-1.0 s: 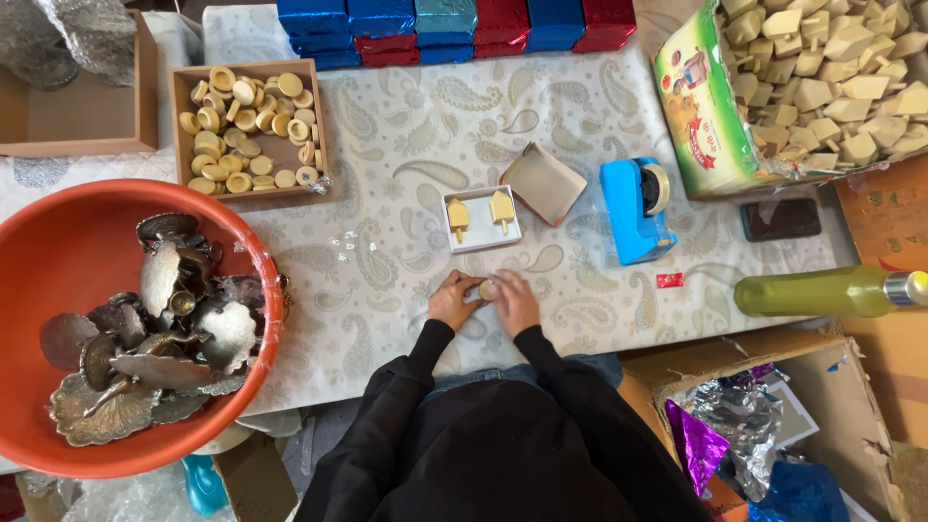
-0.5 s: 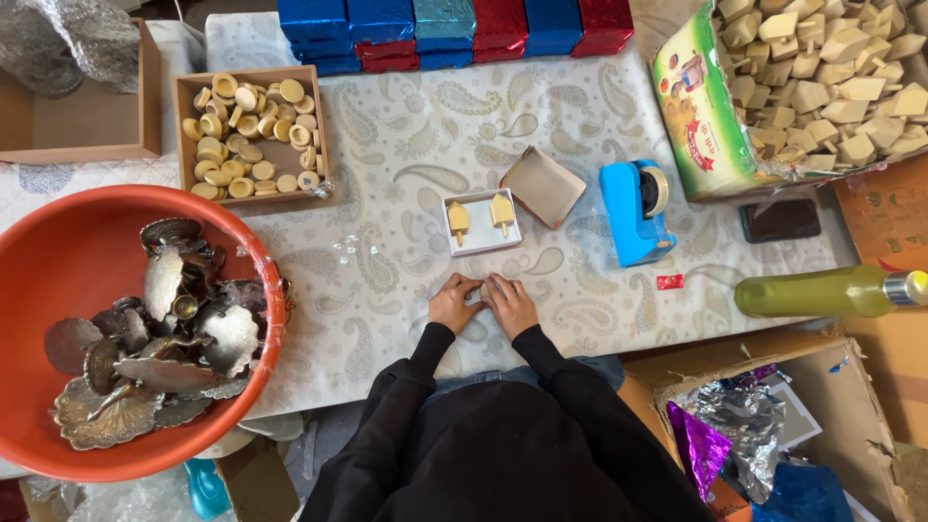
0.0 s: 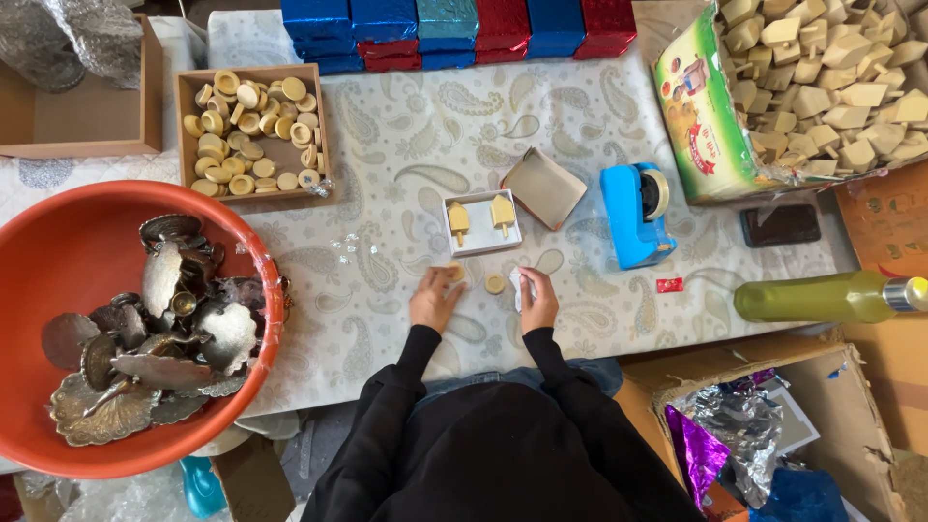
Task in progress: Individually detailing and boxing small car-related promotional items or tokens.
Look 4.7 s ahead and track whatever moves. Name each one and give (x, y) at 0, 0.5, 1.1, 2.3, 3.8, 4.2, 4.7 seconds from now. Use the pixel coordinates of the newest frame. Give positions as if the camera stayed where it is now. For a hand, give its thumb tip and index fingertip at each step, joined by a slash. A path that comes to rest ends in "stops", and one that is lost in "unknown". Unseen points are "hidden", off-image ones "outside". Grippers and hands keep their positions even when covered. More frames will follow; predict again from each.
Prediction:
round wooden disc: (494, 284) (491, 289) (487, 294) hidden hidden (485, 300) hidden
small white crumpled wrapper: (516, 286) (512, 287) (506, 289) (493, 296) (482, 291) (499, 292) (478, 290)
left hand: (464, 289)/(455, 268) (480, 300)/(482, 279) (482, 297)/(485, 291) (482, 296)/(485, 297) (471, 282)/(477, 290) (480, 292)/(484, 294) (472, 289)/(479, 295)
right hand: (520, 277)/(520, 270) (491, 290)/(489, 270) (494, 289)/(498, 280) (491, 304)/(490, 275) (486, 300)/(483, 275) (486, 297)/(498, 285) (485, 301)/(480, 277)

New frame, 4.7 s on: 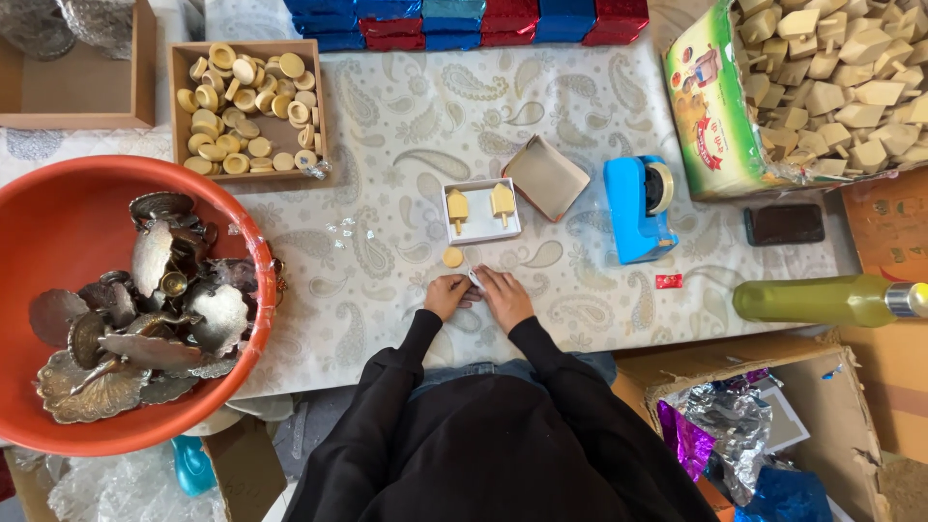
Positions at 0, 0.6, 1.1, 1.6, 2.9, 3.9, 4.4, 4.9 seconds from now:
small white crumpled wrapper: (476, 280) (488, 279) (500, 284) (491, 278) (494, 273) (503, 274) (486, 270) (498, 279)
right hand: (483, 292)/(479, 267) (486, 283)/(492, 266) (489, 285)/(499, 281) (489, 282)/(487, 268) (494, 282)/(493, 262) (491, 278)/(495, 266) (491, 280)/(488, 259) (488, 277)/(499, 270)

